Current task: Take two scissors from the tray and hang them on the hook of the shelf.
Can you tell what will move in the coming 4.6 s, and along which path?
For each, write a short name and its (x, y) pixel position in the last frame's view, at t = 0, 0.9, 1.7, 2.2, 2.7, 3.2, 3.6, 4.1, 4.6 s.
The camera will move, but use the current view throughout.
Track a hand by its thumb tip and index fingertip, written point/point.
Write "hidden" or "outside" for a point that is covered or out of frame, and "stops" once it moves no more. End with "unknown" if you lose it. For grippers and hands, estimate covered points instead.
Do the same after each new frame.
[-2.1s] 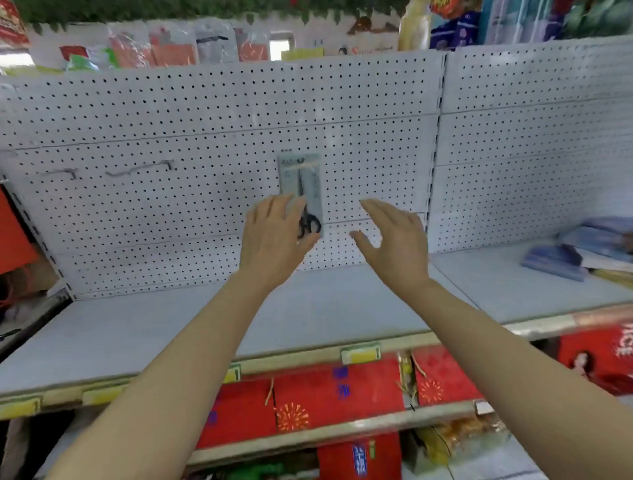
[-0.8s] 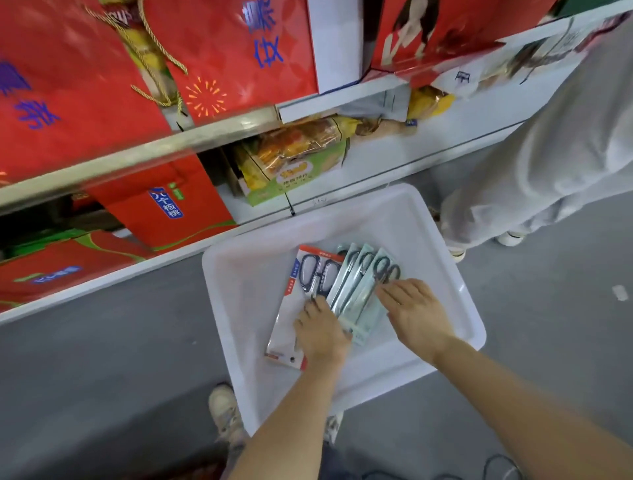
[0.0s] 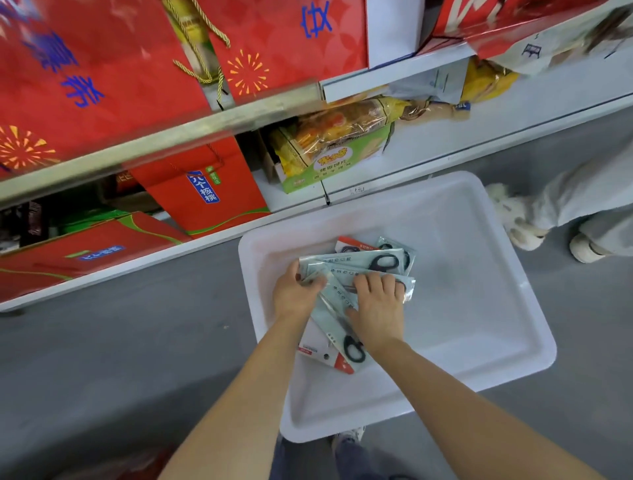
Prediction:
small scissors in pale green pack: (338, 319) (365, 299) outside hidden hidden hidden hidden hidden hidden
small scissors in pale green pack: (364, 282) (407, 293) outside hidden hidden hidden hidden hidden hidden
left hand: (325, 277)/(310, 264) (355, 286)/(337, 297) unknown
right hand: (352, 318)/(363, 294) (424, 278)/(430, 271) outside unknown

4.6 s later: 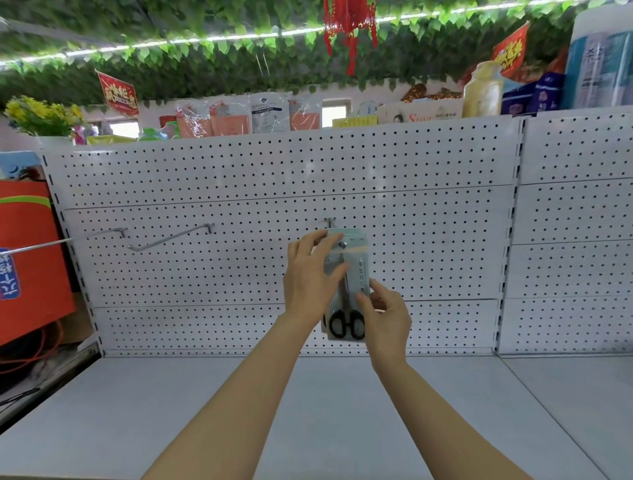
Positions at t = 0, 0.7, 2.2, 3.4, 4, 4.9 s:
small scissors in pale green pack: (347, 287) (343, 272) stops
left hand: (346, 261)/(338, 230) (329, 344)/(309, 297) unknown
right hand: (360, 291)/(362, 275) (417, 360)/(432, 319) outside outside outside outside

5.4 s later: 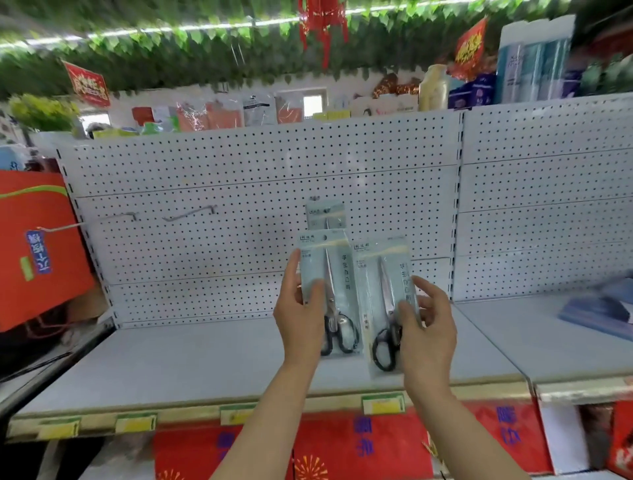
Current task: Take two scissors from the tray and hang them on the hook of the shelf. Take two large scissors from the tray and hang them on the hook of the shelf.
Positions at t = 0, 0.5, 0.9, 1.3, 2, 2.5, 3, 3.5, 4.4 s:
small scissors in pale green pack: (387, 305) (378, 262) (365, 256) (342, 256) (330, 247) stops
small scissors in pale green pack: (331, 294) (334, 250) (330, 251) (318, 237) hidden hidden hidden hidden hidden
left hand: (318, 280)/(298, 249) (324, 237)/(309, 211) (323, 244)/(309, 221) (320, 235)/(315, 221) (334, 231)/(323, 203) (321, 231)/(306, 198) (327, 284)/(314, 253) outside/(435, 476) outside
right hand: (402, 302)/(409, 278) (390, 255)/(397, 237) (378, 250)/(383, 232) (355, 250)/(359, 233) (342, 249)/(345, 236) (347, 245)/(353, 231) (375, 275)/(383, 248) outside outside

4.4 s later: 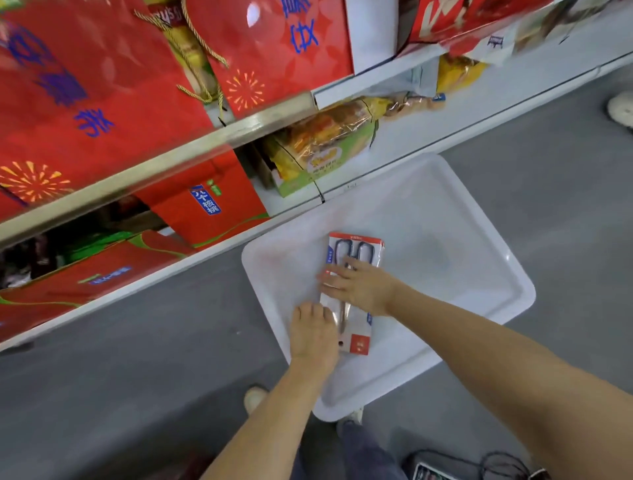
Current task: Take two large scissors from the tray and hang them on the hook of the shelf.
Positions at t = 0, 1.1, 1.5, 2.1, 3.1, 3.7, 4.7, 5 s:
large scissors on red-white card: (351, 292) (394, 251) (355, 229) hidden hidden hidden hidden hidden
large scissors on red-white card: hidden (351, 294) (301, 269) outside hidden hidden hidden hidden
left hand: (325, 332)/(321, 311) (336, 312)/(326, 294) (292, 238)/(293, 232) outside unknown
right hand: (363, 293)/(336, 283) (416, 243)/(421, 244) (379, 218)/(365, 209) (26, 87)/outside unknown

